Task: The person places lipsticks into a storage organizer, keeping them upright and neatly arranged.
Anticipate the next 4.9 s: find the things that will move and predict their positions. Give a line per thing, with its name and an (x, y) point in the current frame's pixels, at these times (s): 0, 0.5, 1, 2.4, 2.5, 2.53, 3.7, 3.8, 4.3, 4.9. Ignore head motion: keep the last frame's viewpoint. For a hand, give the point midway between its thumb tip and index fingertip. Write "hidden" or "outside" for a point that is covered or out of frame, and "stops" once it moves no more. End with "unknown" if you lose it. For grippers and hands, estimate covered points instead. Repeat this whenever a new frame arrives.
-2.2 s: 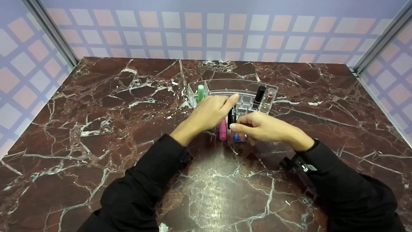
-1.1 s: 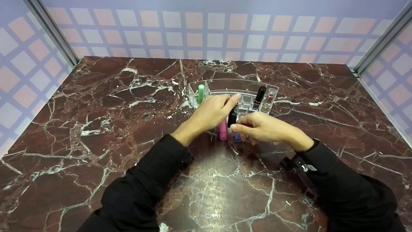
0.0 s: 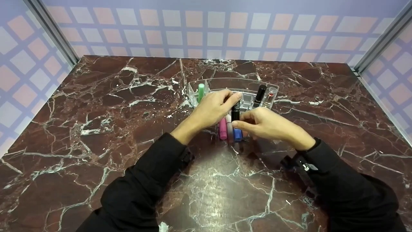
black lipstick with clear top: (236, 111) (231, 99) (222, 83) (213, 91) (213, 91) (213, 91) (210, 94) stops
left hand: (234, 98) (231, 87) (219, 73) (213, 80) (212, 80) (212, 80) (211, 83) stops
right hand: (237, 126) (243, 115) (257, 113) (260, 116) stops

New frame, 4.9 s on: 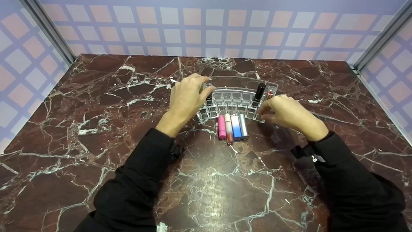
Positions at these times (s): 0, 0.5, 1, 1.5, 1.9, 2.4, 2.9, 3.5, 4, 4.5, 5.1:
left hand: (209, 81) (203, 82) (197, 91) (197, 106) (197, 107) stops
right hand: (259, 115) (258, 115) (258, 115) (258, 115) (258, 115) (258, 115) (258, 115) (256, 114) (246, 120) (244, 123) (247, 126)

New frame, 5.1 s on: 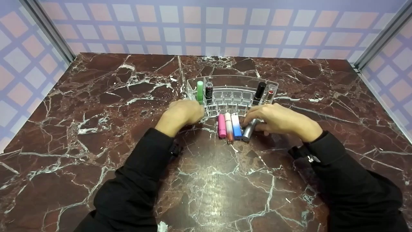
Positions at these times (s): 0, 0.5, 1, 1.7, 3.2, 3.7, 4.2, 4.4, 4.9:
silver lipstick: (250, 130) (251, 129) (251, 130) (247, 120) (239, 97) (239, 97) (242, 102) stops
left hand: (195, 108) (196, 109) (196, 108) (201, 107) (225, 103) (227, 107) (234, 115) (236, 117) (238, 119)
right hand: (248, 125) (249, 125) (250, 125) (246, 115) (244, 96) (244, 93) stops

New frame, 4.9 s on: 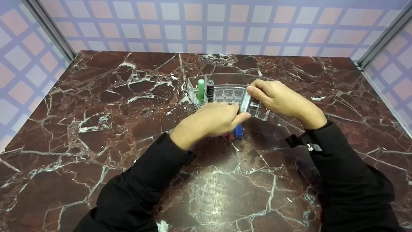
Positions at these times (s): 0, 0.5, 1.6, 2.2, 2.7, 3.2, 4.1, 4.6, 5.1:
silver lipstick: (245, 102) (245, 104) (246, 105) (246, 103) (249, 89) (253, 85) (251, 88) (250, 90) (249, 92)
left hand: (239, 117) (241, 120) (240, 120) (240, 117) (227, 114) (205, 109) (195, 111) stops
right hand: (247, 90) (245, 91) (243, 92) (244, 90) (249, 81) (252, 76) (251, 80) (250, 80) (248, 82)

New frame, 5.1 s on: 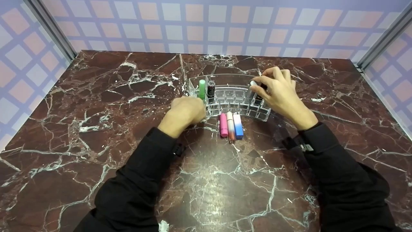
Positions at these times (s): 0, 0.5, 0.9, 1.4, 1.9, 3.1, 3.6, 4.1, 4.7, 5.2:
left hand: (195, 111) (195, 111) (195, 112) (196, 112) (196, 111) (201, 108) (202, 107) (199, 106) (198, 108) (205, 108)
right hand: (249, 82) (249, 82) (250, 81) (255, 74) (260, 85) (261, 117) stops

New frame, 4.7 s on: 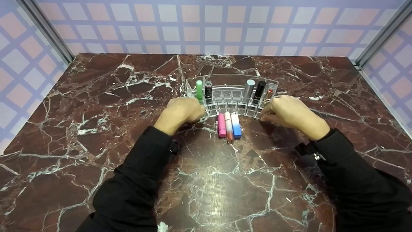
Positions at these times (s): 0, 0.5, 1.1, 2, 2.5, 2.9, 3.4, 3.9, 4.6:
pink lipstick: (221, 125) (221, 125) (222, 127) (215, 132) (213, 136) (213, 136) (213, 136) (213, 136) (215, 133)
left hand: (196, 109) (202, 108) (216, 115) (211, 123) (210, 126) (210, 126) (210, 127) (211, 126) (212, 123)

